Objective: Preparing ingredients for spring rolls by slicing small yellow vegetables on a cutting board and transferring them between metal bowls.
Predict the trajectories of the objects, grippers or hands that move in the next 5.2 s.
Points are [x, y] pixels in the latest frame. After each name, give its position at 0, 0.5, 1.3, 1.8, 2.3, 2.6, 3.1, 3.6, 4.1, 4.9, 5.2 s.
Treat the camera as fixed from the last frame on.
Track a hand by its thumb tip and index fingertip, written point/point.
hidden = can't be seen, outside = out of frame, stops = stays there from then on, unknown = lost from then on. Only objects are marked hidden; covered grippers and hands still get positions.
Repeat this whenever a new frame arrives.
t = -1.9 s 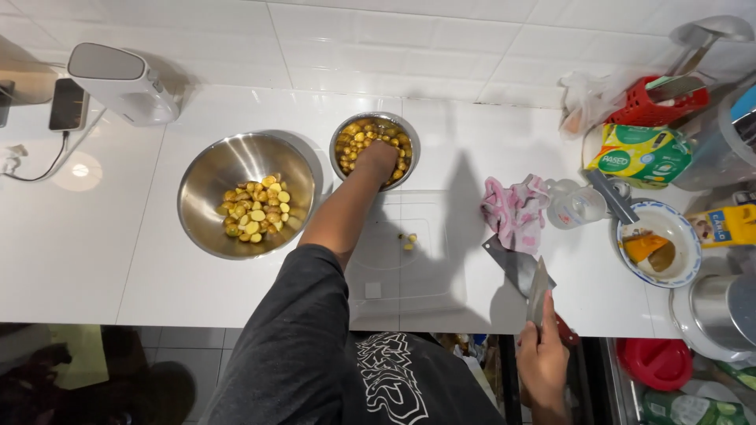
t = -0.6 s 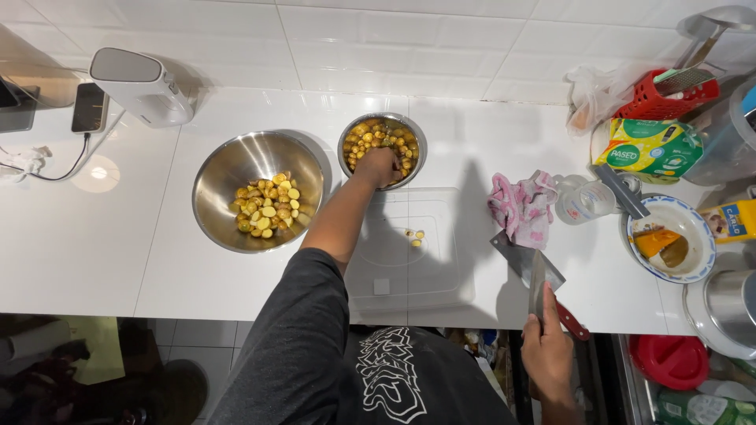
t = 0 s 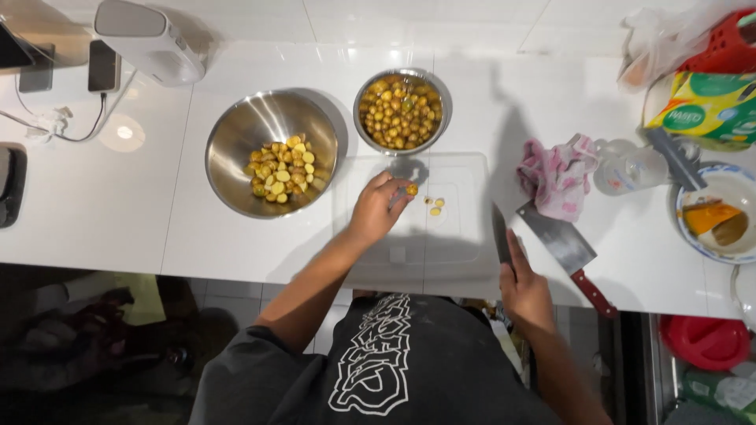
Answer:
kitchen knife with pointed blade: [502, 241] [426, 235] [418, 231] [412, 222] [408, 223] [413, 224] [452, 246] [486, 245] [456, 237] [418, 232] [414, 229]
small yellow potato: [411, 189] [405, 213] [403, 215] [401, 211] [400, 209] [404, 208] [416, 211] [340, 172] hidden hidden hidden
small yellow potato: hidden hidden hidden hidden hidden hidden hidden hidden [387, 212] [406, 218] [404, 221]
left hand: [410, 195]/[409, 186] [406, 226]/[401, 210] [401, 219]/[402, 219] [400, 216]/[401, 216] [396, 213]/[397, 214] [397, 210]/[395, 207] [418, 218]/[407, 202] [341, 181]/[332, 176] [389, 219]/[388, 202] [407, 222]/[408, 218] [407, 221]/[407, 221]
right hand: [509, 266]/[513, 230] [443, 262]/[428, 229] [436, 260]/[421, 227] [427, 251]/[414, 220] [422, 254]/[408, 221] [432, 254]/[416, 223] [472, 276]/[457, 236] [495, 271]/[492, 231] [470, 265]/[459, 227] [438, 260]/[422, 228] [429, 258]/[415, 226]

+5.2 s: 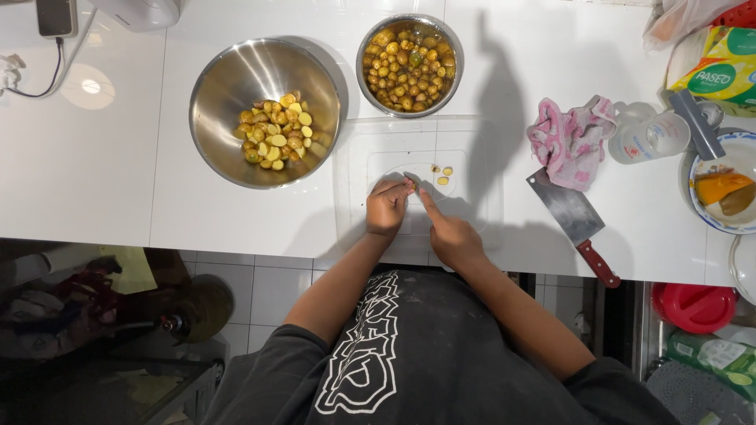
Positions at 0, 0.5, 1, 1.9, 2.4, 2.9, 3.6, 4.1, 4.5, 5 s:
kitchen knife with pointed blade: [423, 196] [430, 201] [482, 203] [518, 214] [538, 219] [595, 253] [484, 212] [433, 205] [425, 197] [421, 195]
left hand: [414, 187]/[414, 186] [408, 180]/[402, 171] [425, 185]/[434, 173] [421, 150]/[409, 157] [338, 98]/[353, 70] [400, 64]/[404, 43] [424, 185]/[425, 173] [418, 188]/[416, 180] [416, 188]/[415, 185] [414, 186]/[411, 182]
right hand: [439, 226]/[424, 193] [441, 225]/[431, 188] [492, 233]/[489, 194] [522, 243]/[528, 205] [539, 245]/[551, 205] [589, 279]/[611, 243] [497, 238]/[490, 202] [448, 231]/[434, 194] [442, 229]/[429, 193] [434, 229]/[421, 189]

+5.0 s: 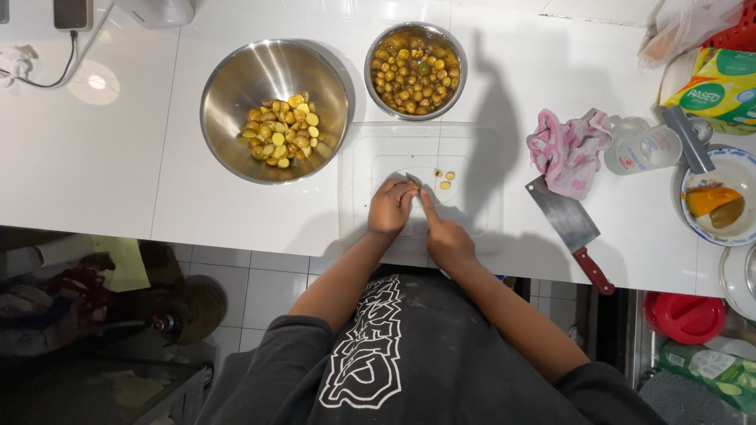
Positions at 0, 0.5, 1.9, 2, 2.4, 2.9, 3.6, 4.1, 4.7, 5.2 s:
kitchen knife with pointed blade: [424, 196] [449, 200] [573, 239] [574, 243] [560, 231] [539, 226] [453, 215] [472, 219] [443, 214] [432, 215]
small yellow potato: hidden hidden hidden hidden hidden hidden [424, 188] [317, 132] hidden hidden
left hand: [417, 189]/[413, 185] [421, 191]/[426, 170] [421, 81]/[408, 47] [424, 83]/[403, 52] [391, 86]/[400, 61] [424, 99]/[426, 79] [422, 196]/[422, 186] [329, 144]/[310, 123] [423, 197]/[421, 194] [421, 196]/[419, 202]
right hand: [435, 230]/[424, 190] [463, 226]/[455, 190] [568, 264]/[591, 227] [568, 264]/[593, 230] [554, 258]/[574, 221] [536, 253]/[551, 215] [467, 241]/[454, 206] [484, 249]/[476, 209] [460, 242]/[449, 207] [449, 239]/[434, 204]

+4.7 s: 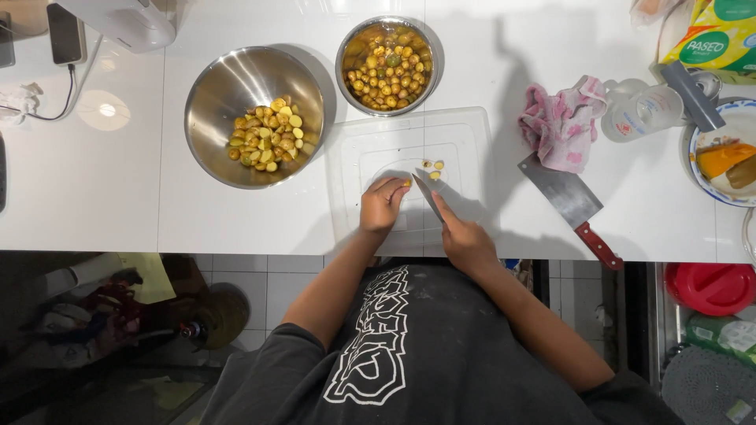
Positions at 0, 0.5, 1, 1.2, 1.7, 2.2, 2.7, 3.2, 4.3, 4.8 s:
kitchen knife with pointed blade: [430, 201] [421, 203] [421, 200] [429, 196] [477, 190] [506, 191] [520, 188] [537, 185] [521, 289] [446, 191]
left hand: [411, 186]/[409, 183] [409, 185]/[408, 191] [402, 178]/[397, 166] [407, 182]/[404, 168] [418, 189]/[427, 173] [431, 182]/[433, 179] [438, 171]/[434, 178] [407, 172]/[405, 166] [387, 59]/[393, 39] [401, 163]/[398, 152]
right hand: [450, 228]/[435, 193] [440, 226]/[422, 191] [440, 224]/[425, 190] [447, 221]/[432, 186] [486, 218]/[482, 174] [510, 217]/[515, 176] [524, 216]/[530, 174] [544, 213]/[545, 173] [511, 303]/[542, 283] [450, 217]/[453, 177]

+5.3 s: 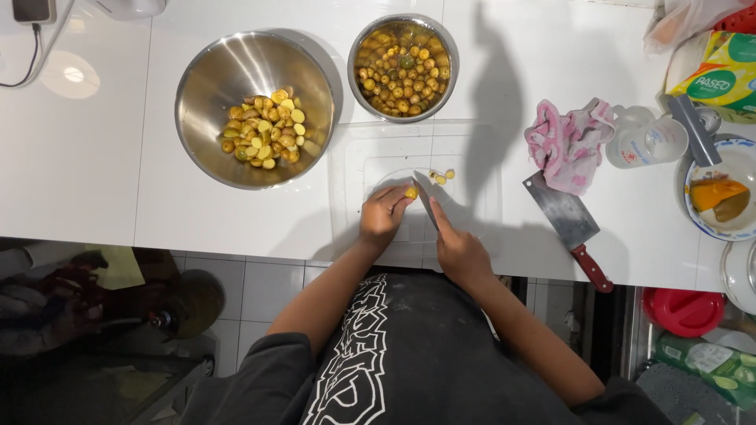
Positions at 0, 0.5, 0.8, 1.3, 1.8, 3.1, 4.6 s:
kitchen knife with pointed blade: [428, 205] [419, 201] [419, 204] [445, 206] [506, 221] [536, 227] [427, 204]
left hand: [413, 197]/[410, 187] [411, 198]/[413, 197] [411, 195]/[406, 188] [424, 204]/[420, 179] [303, 138]/[293, 121] [383, 98]/[410, 81] [413, 192]/[407, 176]
right hand: [446, 236]/[432, 199] [438, 239]/[423, 201] [436, 237]/[422, 200] [458, 240]/[452, 198] [508, 249]/[516, 209] [534, 254]/[551, 215] [448, 235]/[433, 201]

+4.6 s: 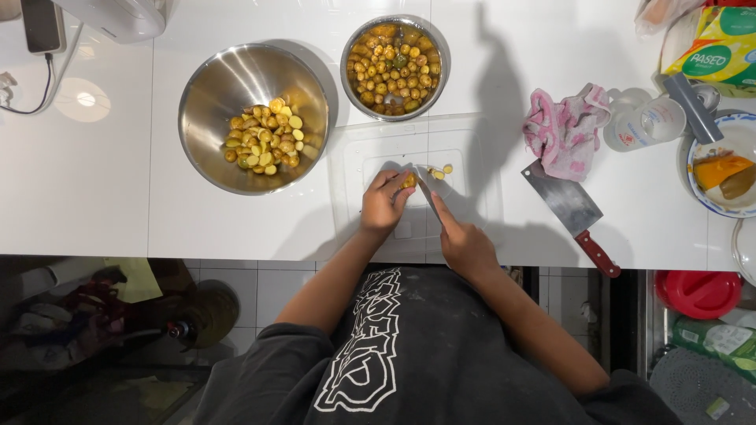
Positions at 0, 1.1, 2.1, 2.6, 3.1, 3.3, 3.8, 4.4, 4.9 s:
kitchen knife with pointed blade: [428, 197] [417, 194] [409, 197] [411, 204] [482, 205] [497, 213] [500, 210] [509, 212] [516, 211]
small yellow potato: [409, 181] [403, 180] [397, 185] [393, 184] hidden hidden hidden hidden hidden
left hand: [414, 187]/[407, 171] [405, 184]/[395, 170] [396, 189]/[394, 187] [387, 183]/[387, 180] [428, 185]/[421, 171] [424, 175]/[409, 176] [249, 110]/[260, 111] [225, 110]/[237, 83] [253, 107]/[260, 77]
right hand: [450, 227]/[433, 194] [436, 223]/[421, 190] [425, 225]/[408, 190] [425, 225]/[415, 188] [488, 234]/[488, 196] [501, 237]/[503, 204] [502, 236]/[512, 197] [509, 240]/[523, 201] [516, 238]/[529, 199]

